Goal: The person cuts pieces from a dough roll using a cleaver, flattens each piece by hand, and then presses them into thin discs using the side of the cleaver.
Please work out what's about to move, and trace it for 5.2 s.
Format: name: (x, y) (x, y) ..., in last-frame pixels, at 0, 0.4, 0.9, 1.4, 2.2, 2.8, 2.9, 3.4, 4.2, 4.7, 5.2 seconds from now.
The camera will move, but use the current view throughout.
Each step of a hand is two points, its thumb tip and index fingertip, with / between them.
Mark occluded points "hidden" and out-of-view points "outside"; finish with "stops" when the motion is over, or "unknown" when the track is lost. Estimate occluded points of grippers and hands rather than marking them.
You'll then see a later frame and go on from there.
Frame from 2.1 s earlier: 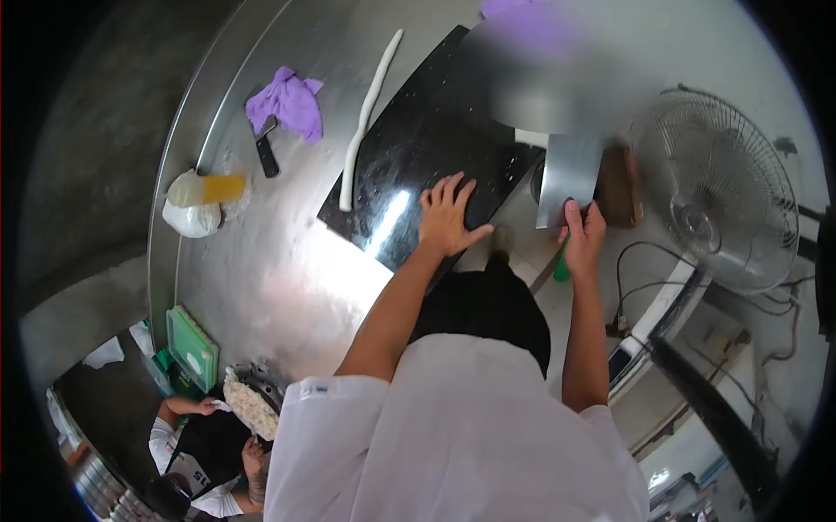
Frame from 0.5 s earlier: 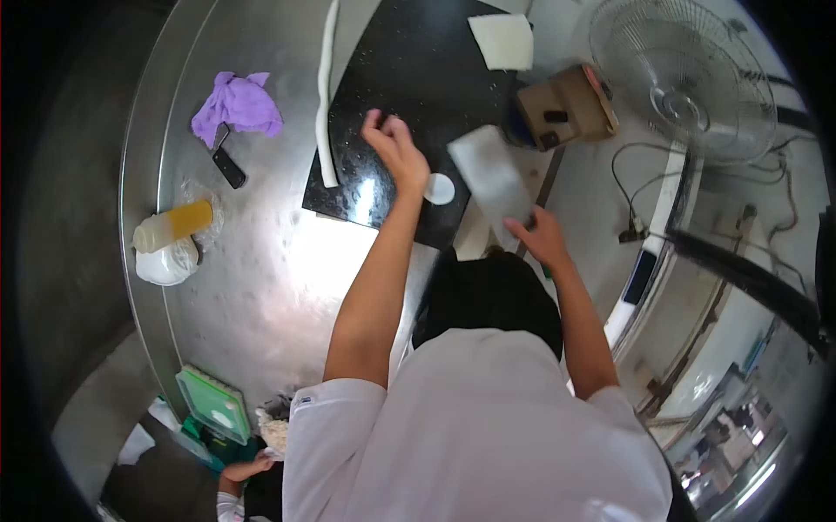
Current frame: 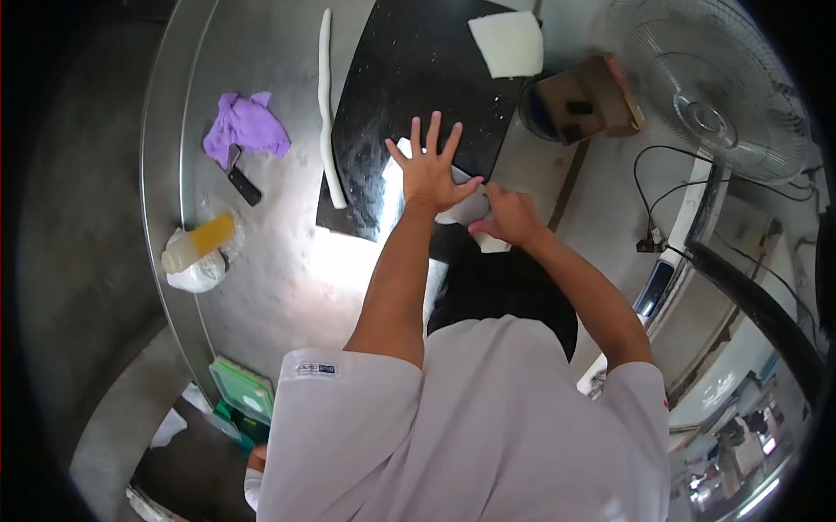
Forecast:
green-handled cleaver: (460, 200) (460, 211) (468, 204) (475, 199) (467, 194) (471, 171) (471, 159) (470, 171) (467, 179) (472, 158) (498, 239)
left hand: (477, 176)/(460, 120) (479, 207)/(480, 144) (486, 201)/(498, 139) (497, 200)/(497, 141) (496, 190)/(482, 129) (497, 170)/(481, 110) (497, 155)/(475, 95) (494, 165)/(478, 102) (489, 181)/(493, 122) (492, 163)/(507, 108) (449, 190)/(493, 188)
right hand: (472, 227)/(491, 188) (466, 237)/(485, 202) (474, 238)/(498, 205) (483, 236)/(503, 204) (489, 230)/(497, 187) (502, 200)/(506, 159) (500, 187)/(502, 145) (493, 203)/(499, 160) (485, 215)/(494, 173) (482, 199)/(499, 160) (505, 280)/(522, 255)

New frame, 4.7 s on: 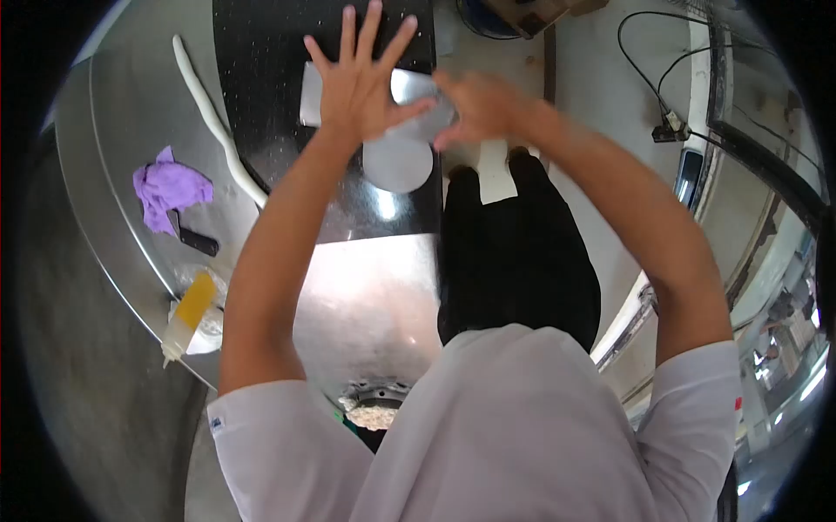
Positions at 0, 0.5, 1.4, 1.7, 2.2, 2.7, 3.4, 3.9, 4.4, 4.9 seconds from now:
green-handled cleaver: (402, 102) (482, 182) (436, 213) (421, 138) (392, 86) (323, 112) (314, 198) (367, 127) (485, 53) outside
long white dough roll: (218, 129) (218, 129) (218, 129) (218, 129) (202, 91) (232, 142) (243, 150) (232, 139) stops
white dough piece: (397, 162) (403, 184) (382, 206) (332, 28) (241, 14) stops
white dough piece: hidden hidden hidden hidden hidden hidden (304, 256) (348, 242) (391, 184) hidden
left hand: (432, 96)/(416, 20) (391, 153)/(445, 129) (369, 199)/(374, 172) (312, 61)/(309, 37) (204, 85)/(183, 88) (284, 209)/(271, 219) (319, 229)/(303, 229) (367, 204)/(354, 198) (394, 160)/(370, 128) (441, 113)/(368, 84)
right hand: (437, 146)/(443, 87) (507, 229)/(518, 191) (483, 234)/(484, 198) (480, 153)/(483, 127) (453, 81)/(453, 61) (378, 103)/(378, 74) (359, 189)/(345, 166) (414, 166)/(414, 134) (515, 109)/(527, 97) outside

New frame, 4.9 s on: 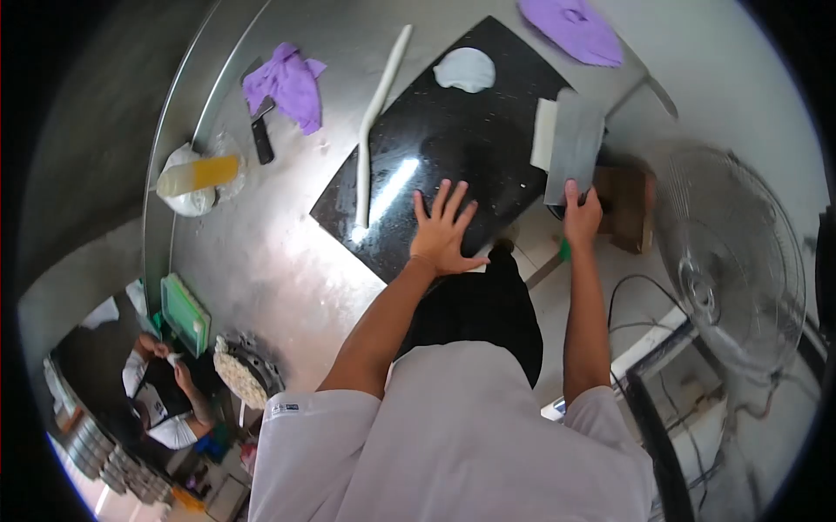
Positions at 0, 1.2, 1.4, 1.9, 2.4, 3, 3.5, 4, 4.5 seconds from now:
green-handled cleaver: (575, 154) (548, 325) (521, 344) (429, 269) (439, 261) (444, 259) (451, 275) (455, 268) (460, 257)
left hand: (483, 252)/(468, 197) (434, 184)/(414, 160) (456, 213)/(431, 180) (459, 257)/(442, 204) (466, 259)/(482, 200) (464, 265)/(490, 210) (461, 284)/(504, 238) (473, 270)/(504, 217) (482, 258)/(500, 201)
right hand: (573, 178)/(577, 182) (531, 332)/(531, 336) (524, 341)/(518, 351) (444, 293)/(463, 271) (436, 288)/(466, 262) (436, 287)/(470, 261) (438, 299)/(474, 279) (452, 296)/(484, 269) (462, 291)/(491, 259)

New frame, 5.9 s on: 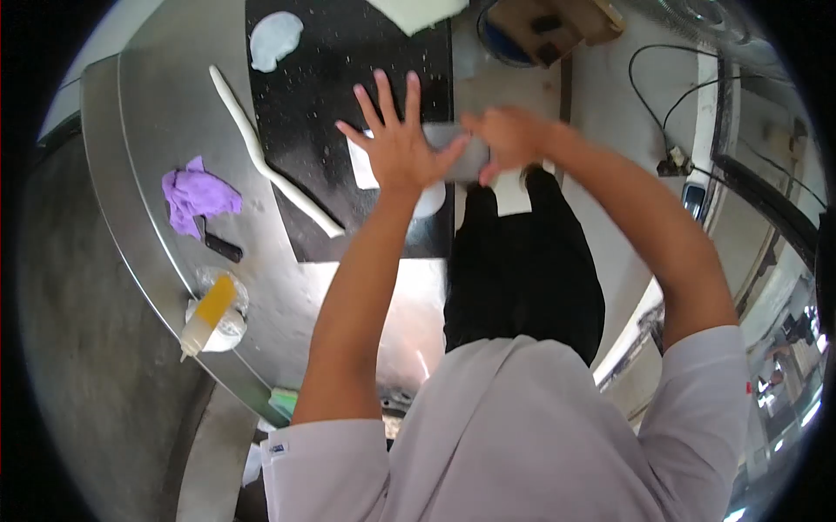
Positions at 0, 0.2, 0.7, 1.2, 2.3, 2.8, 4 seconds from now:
green-handled cleaver: (438, 150) (427, 130) (431, 151) (427, 160) (497, 253) (439, 184) (347, 143)
white dough piece: (428, 200) (428, 200) (428, 200) (428, 200) (414, 201) (406, 212) (277, 44)
left hand: (462, 136)/(410, 73) (448, 115)/(392, 55) (449, 134)/(411, 66) (453, 145)/(449, 77) (406, 170)/(438, 152) (400, 183)/(413, 173) (324, 240)/(307, 229)
right hand: (484, 172)/(470, 123) (478, 158)/(458, 105) (472, 183)/(459, 126) (456, 194)/(465, 139) (526, 284)/(539, 263) (458, 202)/(461, 170) (409, 113)/(392, 97)

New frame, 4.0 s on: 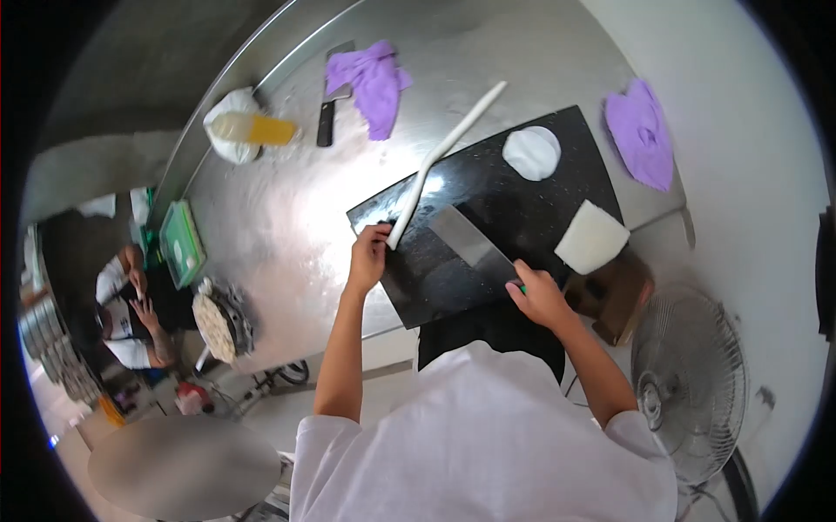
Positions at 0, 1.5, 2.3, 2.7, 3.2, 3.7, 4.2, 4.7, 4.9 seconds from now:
green-handled cleaver: (473, 244) (571, 306) (602, 254) (584, 326) (464, 302) (479, 277) (485, 279) (487, 287) (463, 309)
left hand: (382, 236)/(387, 221) (488, 310)/(497, 277) (488, 319)/(498, 273) (491, 299)/(497, 260) (473, 267)/(460, 219) (500, 284)/(532, 241) (498, 292)/(544, 260) (503, 298)/(537, 259) (486, 315)/(523, 280)
right hand: (507, 283)/(514, 267) (547, 334)/(554, 332) (593, 266)/(589, 279) (565, 324)/(573, 326) (460, 335)/(477, 331) (466, 307)/(499, 296) (462, 309)/(495, 302) (472, 317)/(507, 304) (453, 330)/(488, 316)

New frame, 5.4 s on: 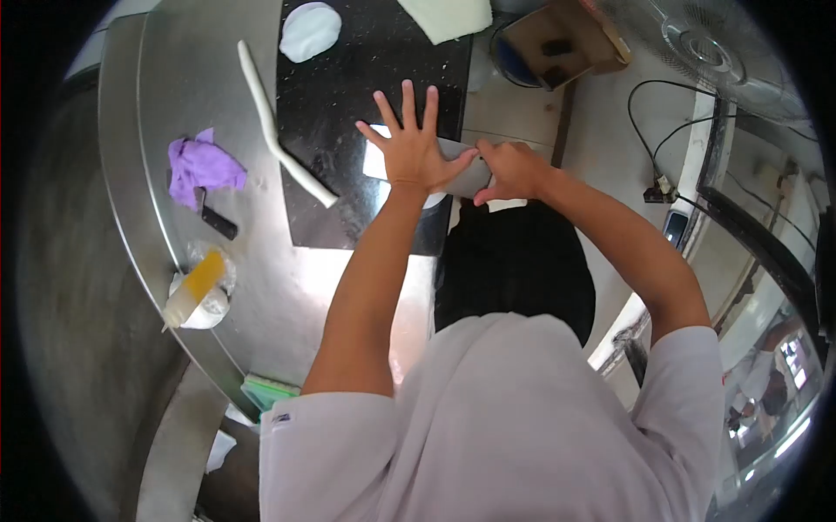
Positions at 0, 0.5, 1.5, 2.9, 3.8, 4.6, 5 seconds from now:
green-handled cleaver: (448, 166) (445, 139) (430, 157) (520, 189) (437, 162) (432, 104) (437, 100)
white dough piece: (434, 198) (434, 198) (434, 198) (422, 183) (364, 84) (323, 31) (331, 40)
left hand: (471, 140)/(426, 78) (465, 116)/(408, 58) (450, 136)/(424, 72) (423, 153)/(432, 151) (347, 101)/(339, 76) (302, 18)/(286, 11) (317, 8)/(314, 11)
right hand: (475, 192)/(480, 139) (479, 164)/(473, 113) (468, 186)/(469, 135) (535, 236)/(547, 212) (475, 193)/(483, 168) (481, 109)/(481, 88) (481, 115)/(475, 94)

